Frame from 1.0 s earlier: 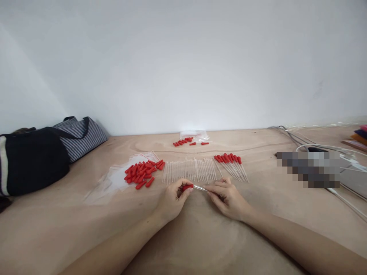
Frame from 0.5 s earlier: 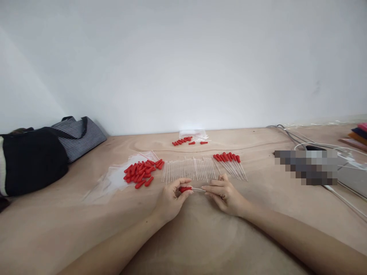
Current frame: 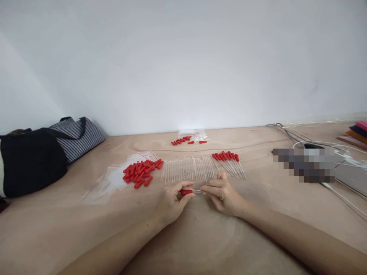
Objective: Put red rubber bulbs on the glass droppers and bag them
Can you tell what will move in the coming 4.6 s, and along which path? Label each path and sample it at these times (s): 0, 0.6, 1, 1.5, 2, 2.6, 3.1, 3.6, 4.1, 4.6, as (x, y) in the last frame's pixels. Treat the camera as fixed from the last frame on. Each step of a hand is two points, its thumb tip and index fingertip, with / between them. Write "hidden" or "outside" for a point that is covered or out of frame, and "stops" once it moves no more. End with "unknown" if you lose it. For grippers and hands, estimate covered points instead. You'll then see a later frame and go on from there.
red rubber bulb: (187, 192) (190, 190) (230, 156) hidden hidden hidden hidden hidden hidden hidden
glass dropper tube: (200, 192) (203, 188) (237, 166) hidden hidden hidden hidden hidden hidden hidden
red rubber bulb: hidden hidden hidden hidden hidden hidden (186, 184) (186, 187) (187, 190) (188, 193)
glass dropper tube: hidden hidden hidden hidden hidden hidden (203, 183) (199, 188) (200, 190) (201, 192)
left hand: (191, 195)/(193, 184) (192, 194)/(188, 175) (186, 189)/(186, 179) (175, 180)/(174, 176) (154, 169)/(152, 166) (158, 168)/(157, 168) (187, 187)/(191, 182) (190, 188)/(193, 185) (191, 193)/(192, 184) (192, 196)/(194, 184)
right hand: (208, 192)/(198, 193) (209, 185)/(206, 187) (236, 161)/(235, 163) (231, 161)/(232, 163) (217, 163)/(218, 167) (220, 166)/(217, 165) (209, 185)/(202, 186) (204, 192)/(200, 194) (209, 191)/(203, 194) (209, 192)/(201, 195)

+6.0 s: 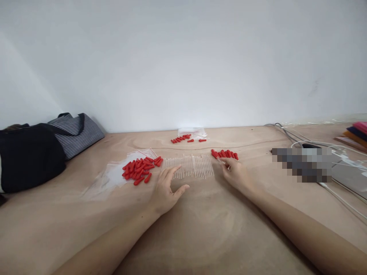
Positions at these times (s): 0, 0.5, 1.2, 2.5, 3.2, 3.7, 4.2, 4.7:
left hand: (186, 185)/(182, 167) (173, 175)/(172, 171) (161, 160)/(157, 162) (186, 188)/(188, 187) (189, 188)/(190, 187) (191, 190)/(191, 188) stops
right hand: (221, 165)/(217, 164) (224, 161)/(223, 161) (213, 159)/(216, 161) (209, 186)/(203, 187) (204, 190)/(200, 193) (208, 191)/(197, 190) stops

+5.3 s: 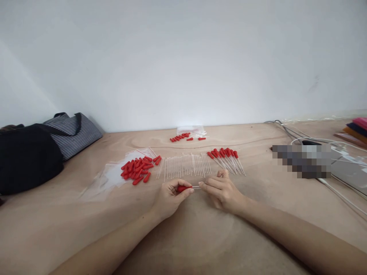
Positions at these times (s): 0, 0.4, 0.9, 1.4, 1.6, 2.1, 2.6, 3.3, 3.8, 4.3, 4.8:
red rubber bulb: (185, 188) (185, 193) (185, 190) (186, 191) (185, 190) (218, 151) (222, 152) hidden hidden hidden hidden
glass dropper tube: (198, 186) (198, 191) (199, 189) (199, 189) (200, 189) (226, 160) (228, 162) hidden hidden hidden hidden
left hand: (192, 191)/(191, 189) (193, 194)/(193, 192) (192, 193)/(192, 191) (193, 194)/(193, 191) (192, 194)/(192, 190) (182, 183)/(180, 174) (178, 180)/(178, 180) (159, 160)/(154, 163) (157, 158)/(154, 162) (158, 160)/(153, 165) (182, 188)/(184, 190)
right hand: (211, 189)/(199, 187) (208, 191)/(197, 190) (207, 189)/(198, 190) (204, 190)/(197, 191) (204, 191)/(199, 190) (226, 160)/(225, 164) (228, 159)/(229, 163) (217, 158)/(219, 161) (212, 154)/(215, 159) (209, 159)/(211, 163) (215, 158)/(216, 161)

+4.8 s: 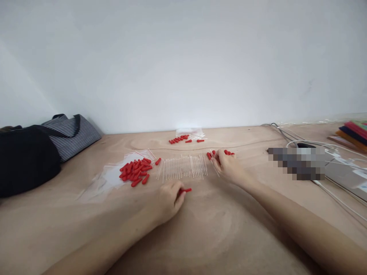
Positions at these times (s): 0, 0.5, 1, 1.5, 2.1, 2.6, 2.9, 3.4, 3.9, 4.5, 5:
red rubber bulb: (186, 190) (185, 188) (186, 188) (185, 190) (185, 197) (183, 191) (192, 171) (220, 155) hidden hidden hidden
glass dropper tube: hidden (203, 185) (200, 187) (198, 190) (198, 195) (197, 189) (206, 177) (227, 164) hidden hidden hidden
red rubber bulb: (158, 161) (158, 161) (158, 161) (158, 161) (158, 161) (158, 161) (158, 161) (158, 161) (158, 160) (181, 187) (183, 190)
left hand: (181, 190)/(183, 192) (187, 191)/(188, 191) (188, 190)/(189, 189) (188, 192)/(189, 189) (192, 198)/(192, 196) (188, 194)/(188, 191) (185, 190)/(182, 178) (153, 168)/(152, 167) (158, 160)/(154, 164) (176, 186)/(178, 187) (186, 191)/(188, 191)
right hand: (214, 160)/(214, 162) (209, 187)/(200, 186) (205, 190)/(196, 187) (203, 194)/(195, 194) (207, 195)/(194, 195) (204, 190)/(198, 190) (212, 178)/(211, 181) (225, 161)/(228, 167) (210, 160)/(213, 166) (204, 158)/(208, 163) (211, 182)/(209, 185)

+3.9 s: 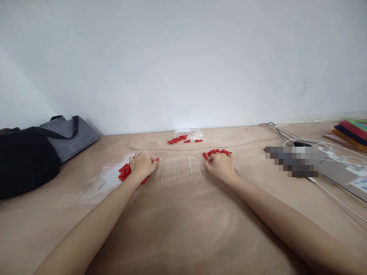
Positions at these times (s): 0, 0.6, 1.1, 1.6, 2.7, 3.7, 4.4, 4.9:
red rubber bulb: (157, 160) (179, 186) (182, 189) (183, 189) (184, 195) (184, 192) (222, 152) (227, 154)
glass dropper tube: hidden hidden (208, 180) (197, 191) (197, 195) (196, 192) (230, 160) (234, 163)
left hand: (157, 160)/(153, 164) (175, 186)/(177, 186) (185, 190)/(186, 190) (186, 192)/(187, 190) (190, 199)/(190, 186) (189, 195)/(190, 182) (170, 175)/(169, 168) (149, 173)/(145, 176)
right hand: (209, 160)/(211, 165) (203, 158)/(206, 163) (209, 181)/(207, 185) (201, 195)/(201, 198) (203, 196)/(197, 197) (200, 192)/(196, 194) (226, 159)/(224, 157) (226, 162)/(225, 159)

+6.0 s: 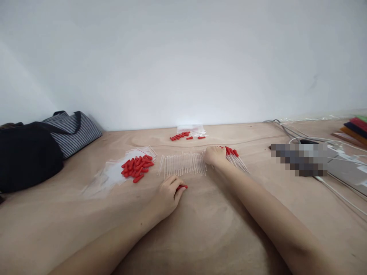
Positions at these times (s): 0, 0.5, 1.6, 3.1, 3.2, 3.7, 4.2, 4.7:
red rubber bulb: (182, 187) (184, 183) (185, 186) (188, 191) (188, 192) (195, 170) (233, 151) (236, 153)
glass dropper tube: hidden (204, 180) (198, 187) (200, 190) (200, 190) (208, 174) (240, 160) hidden
left hand: (183, 187)/(185, 190) (186, 186)/(189, 182) (190, 190)/(191, 183) (194, 194)/(196, 193) (194, 194)/(196, 194) (188, 188)/(186, 171) (169, 171)/(169, 167) (149, 171)/(148, 166)
right hand: (208, 155)/(208, 156) (210, 182)/(204, 181) (205, 189)/(195, 188) (208, 191)/(195, 190) (208, 191)/(194, 189) (216, 177)/(206, 172) (240, 158)/(236, 156) (236, 158)/(234, 156)

